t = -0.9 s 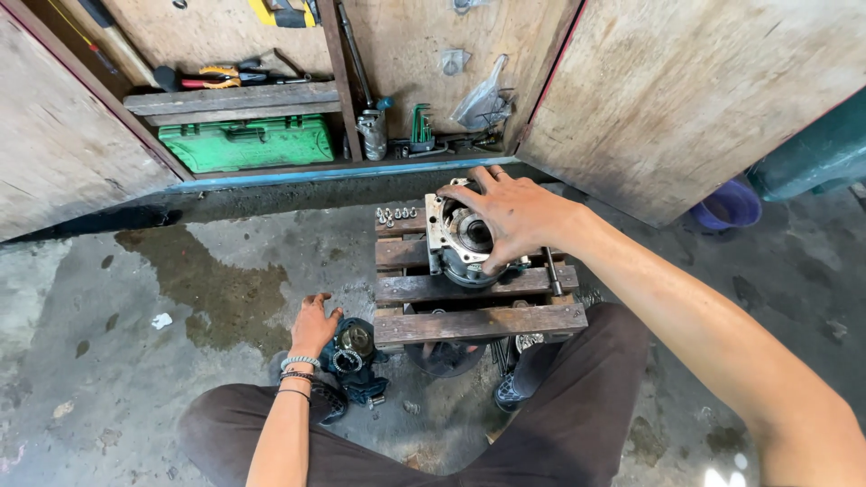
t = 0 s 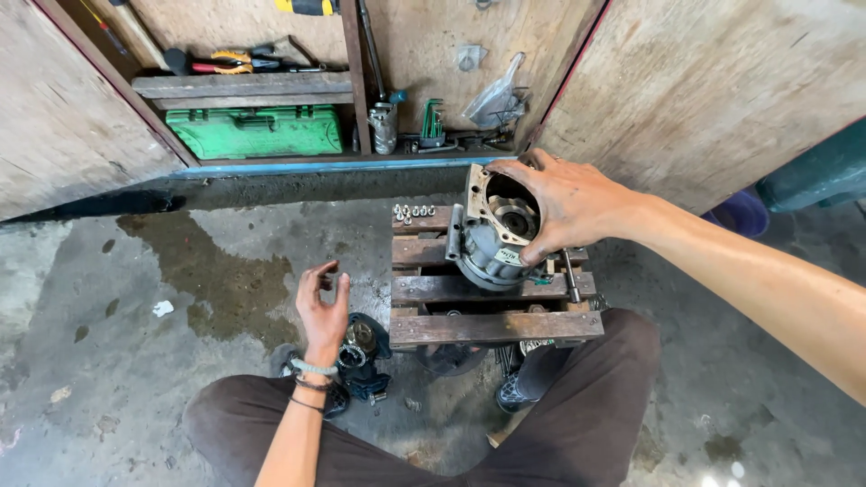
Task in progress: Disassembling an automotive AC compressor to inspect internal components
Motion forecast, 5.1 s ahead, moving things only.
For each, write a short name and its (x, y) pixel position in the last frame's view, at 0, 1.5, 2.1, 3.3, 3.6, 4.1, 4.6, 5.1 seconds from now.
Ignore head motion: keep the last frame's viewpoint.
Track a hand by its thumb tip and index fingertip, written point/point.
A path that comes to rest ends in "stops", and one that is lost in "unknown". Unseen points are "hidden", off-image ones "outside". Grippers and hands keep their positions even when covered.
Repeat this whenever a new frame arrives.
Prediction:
silver metal AC compressor body: (498, 227) (487, 234) (476, 243) (492, 251) stops
left hand: (343, 274)/(338, 261) (510, 268)/(426, 201) (495, 271)/(430, 190) (507, 288)/(473, 192) (499, 290)/(491, 190) (496, 290)/(498, 193) (475, 295)/(500, 201) (473, 294)/(506, 195)
right hand: (527, 263)/(493, 167) (540, 206)/(505, 211) (518, 231)/(481, 233) (510, 261)/(489, 274) (517, 266)/(504, 283) (509, 274)/(506, 306) (509, 280)/(508, 296) (508, 283)/(506, 298)

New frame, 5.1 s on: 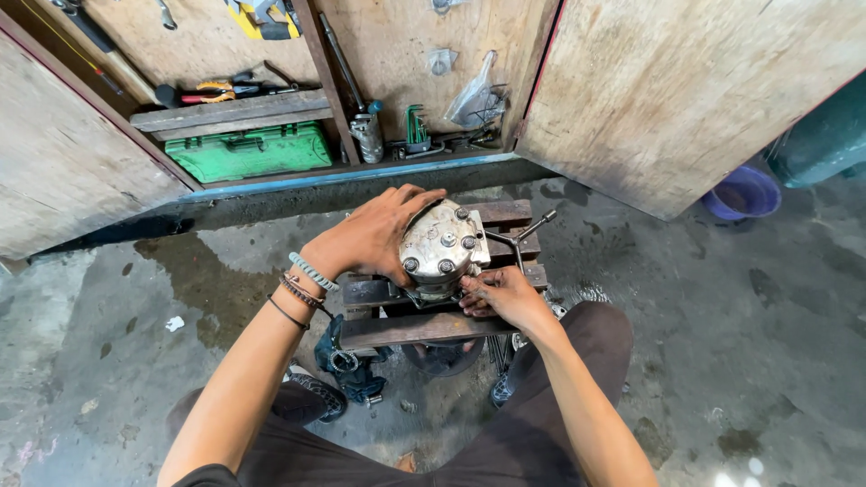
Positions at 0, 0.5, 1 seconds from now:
left hand: (410, 290)/(441, 191) (406, 295)/(407, 199) (396, 258)/(387, 212)
right hand: (463, 278)/(465, 294) (544, 255)/(528, 233) (523, 251)/(504, 237)

